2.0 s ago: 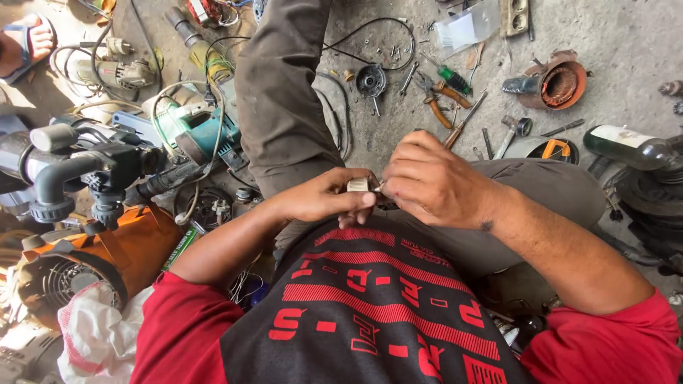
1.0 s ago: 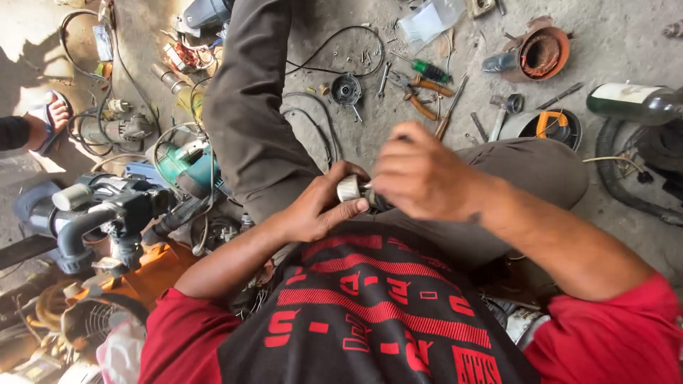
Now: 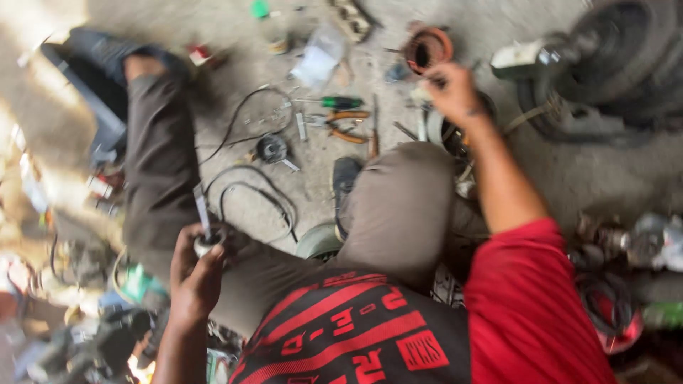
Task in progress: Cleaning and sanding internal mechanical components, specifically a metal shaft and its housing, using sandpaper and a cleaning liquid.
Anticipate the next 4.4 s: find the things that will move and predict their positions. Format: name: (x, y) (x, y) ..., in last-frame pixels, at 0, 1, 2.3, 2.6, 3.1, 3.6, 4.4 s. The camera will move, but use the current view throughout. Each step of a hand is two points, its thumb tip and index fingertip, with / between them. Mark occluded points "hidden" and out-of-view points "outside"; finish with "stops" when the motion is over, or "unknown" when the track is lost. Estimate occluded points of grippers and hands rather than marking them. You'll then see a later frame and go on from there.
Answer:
metal rotor with shaft: (207, 237) (282, 199) (254, 231) (261, 220) (251, 224) (242, 184) (268, 234)
red-handled scissors: hidden hidden (331, 246) (326, 250) (317, 245) (491, 184) hidden
left hand: (217, 248)/(212, 233) (309, 214)/(293, 190) (272, 237)/(253, 216) (277, 230)/(259, 207) (266, 231)/(254, 207) (254, 198)/(229, 179) (276, 235)/(271, 226)
right hand: (425, 81)/(424, 74) (394, 151)/(395, 153) (328, 251)/(315, 220) (316, 256)/(308, 223) (309, 254)/(296, 224) (493, 181)/(486, 158) (288, 246)/(294, 236)

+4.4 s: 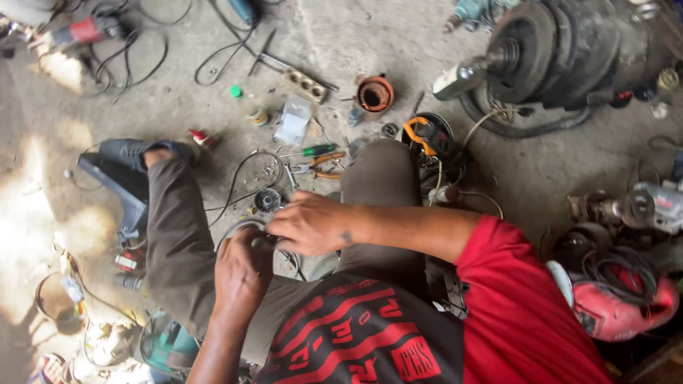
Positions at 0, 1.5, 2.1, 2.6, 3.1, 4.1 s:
metal rotor with shaft: (259, 241) hidden (291, 84) (295, 87) (295, 98) (254, 181)
right hand: (277, 246)/(282, 240) (333, 154)/(318, 164) (325, 127)/(326, 119) (367, 66)/(361, 59) (332, 67)/(321, 60) (324, 139)/(323, 137)

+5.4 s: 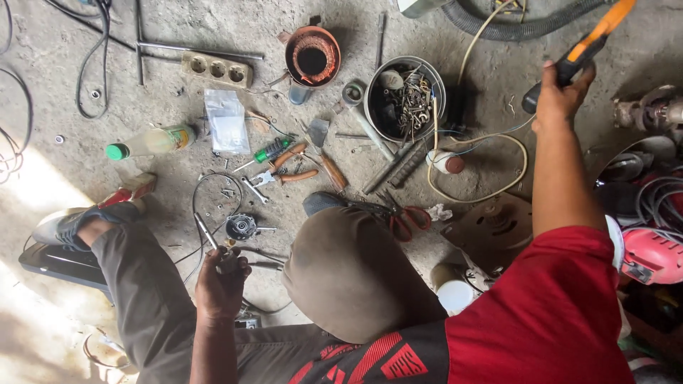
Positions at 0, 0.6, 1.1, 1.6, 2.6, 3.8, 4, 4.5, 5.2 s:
metal rotor with shaft: (222, 256) (227, 254) (226, 242) (242, 211) (203, 305) outside outside outside outside
small beige bushing housing: hidden hidden hidden hidden (344, 165) outside outside outside hidden
orange and black clamp meter: (576, 59) (501, 74) (490, 83) stops
left hand: (219, 252)/(225, 252) (239, 255)/(230, 255) (235, 239)/(233, 236) (234, 200)/(238, 198) (221, 313)/(203, 286) outside outside outside outside
right hand: (547, 63)/(584, 57) (476, 86)/(485, 68) (406, 123)/(402, 108) (425, 99)/(421, 91) (351, 180)/(335, 150) outside outside outside outside

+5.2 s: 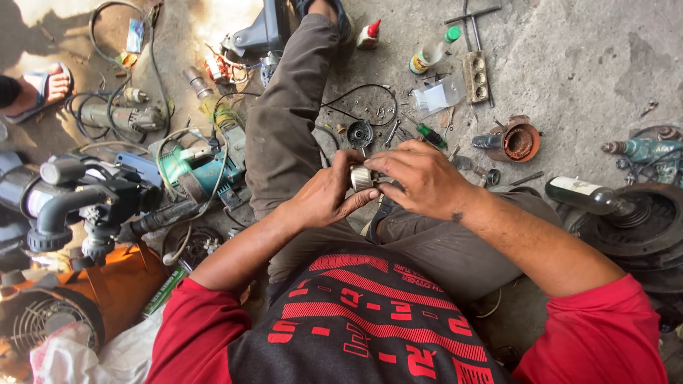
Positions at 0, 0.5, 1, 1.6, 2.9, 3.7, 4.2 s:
metal rotor with shaft: (362, 179) (361, 174) (357, 132) (337, 109) (372, 149) (357, 148) (334, 108)
white oil bottle with red nozzle: (368, 36) (368, 36) (368, 36) (368, 36) (460, 82) (452, 101) (383, 59)
left hand: (377, 196)/(366, 161) (372, 177)/(368, 178) (360, 132)/(356, 132) (339, 111)/(334, 108) (376, 161)/(377, 138) (367, 165)/(360, 134) (341, 106)/(336, 108)
right hand: (381, 188)/(368, 170) (384, 184)/(378, 169) (422, 138)/(418, 129) (423, 121)/(427, 118) (468, 82)/(461, 84) (464, 115)/(459, 90) (382, 77)/(390, 63)

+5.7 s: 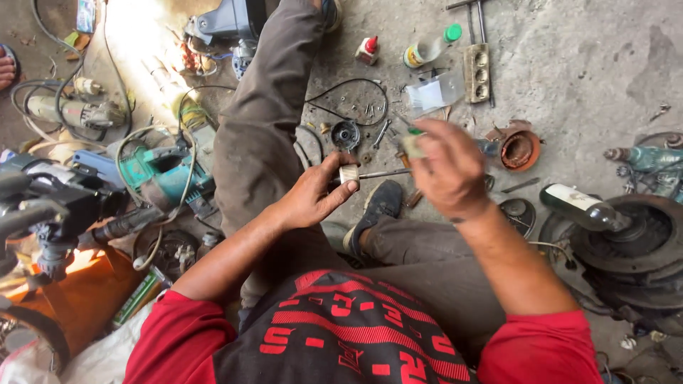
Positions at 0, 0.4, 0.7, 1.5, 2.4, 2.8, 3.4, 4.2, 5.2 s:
metal rotor with shaft: (353, 175) (338, 229) (339, 241) (335, 247) (311, 226) (247, 222) (225, 226) (209, 234) (189, 244)
small beige bushing housing: (413, 147) (354, 231) hidden hidden hidden (310, 181) (268, 174) (242, 186) (219, 190)
left hand: (354, 184)/(355, 163) (340, 239)/(345, 211) (339, 242)/(350, 226) (330, 234)/(340, 247) (300, 232)/(310, 204) (259, 250)/(241, 192) (232, 263)/(227, 212) (215, 265)/(211, 227) (196, 271)/(192, 232)
right hand: (415, 145)/(416, 146) (359, 230)/(356, 224) (378, 248)/(379, 249) (351, 267)/(353, 265) (358, 237)/(358, 234) (303, 192)/(291, 187) (264, 190)/(257, 175) (237, 198)/(229, 188) (220, 207)/(210, 196)

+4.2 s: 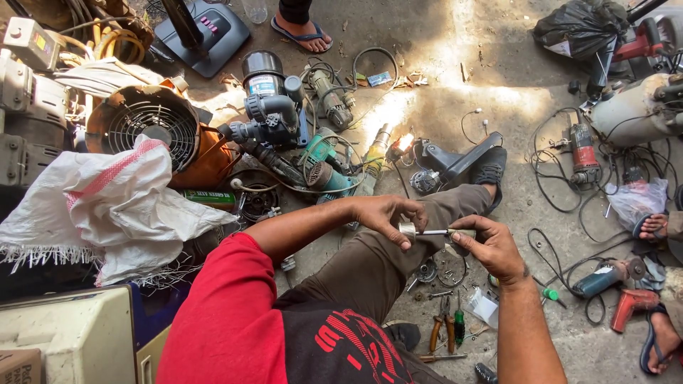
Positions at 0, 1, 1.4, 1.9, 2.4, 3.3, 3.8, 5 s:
metal rotor with shaft: (411, 230) (398, 222) (401, 220) (401, 217) (401, 220) (509, 293) (490, 307) (470, 306)
small beige bushing housing: (462, 234) (453, 223) (453, 219) (455, 219) (456, 226) (550, 343) (532, 356) hidden
left hand: (409, 248)/(426, 230) (399, 239)/(416, 221) (401, 232)/(417, 217) (401, 230)/(417, 216) (405, 233)/(423, 217) (419, 289)/(426, 271) (493, 266)/(480, 303) (482, 325)/(458, 310)
right hand: (451, 235)/(450, 226) (439, 228)/(440, 218) (441, 225)/(440, 216) (442, 225)/(442, 216) (444, 230)/(445, 219) (545, 337)/(550, 335) (528, 352)/(533, 344) (481, 329)/(483, 329)

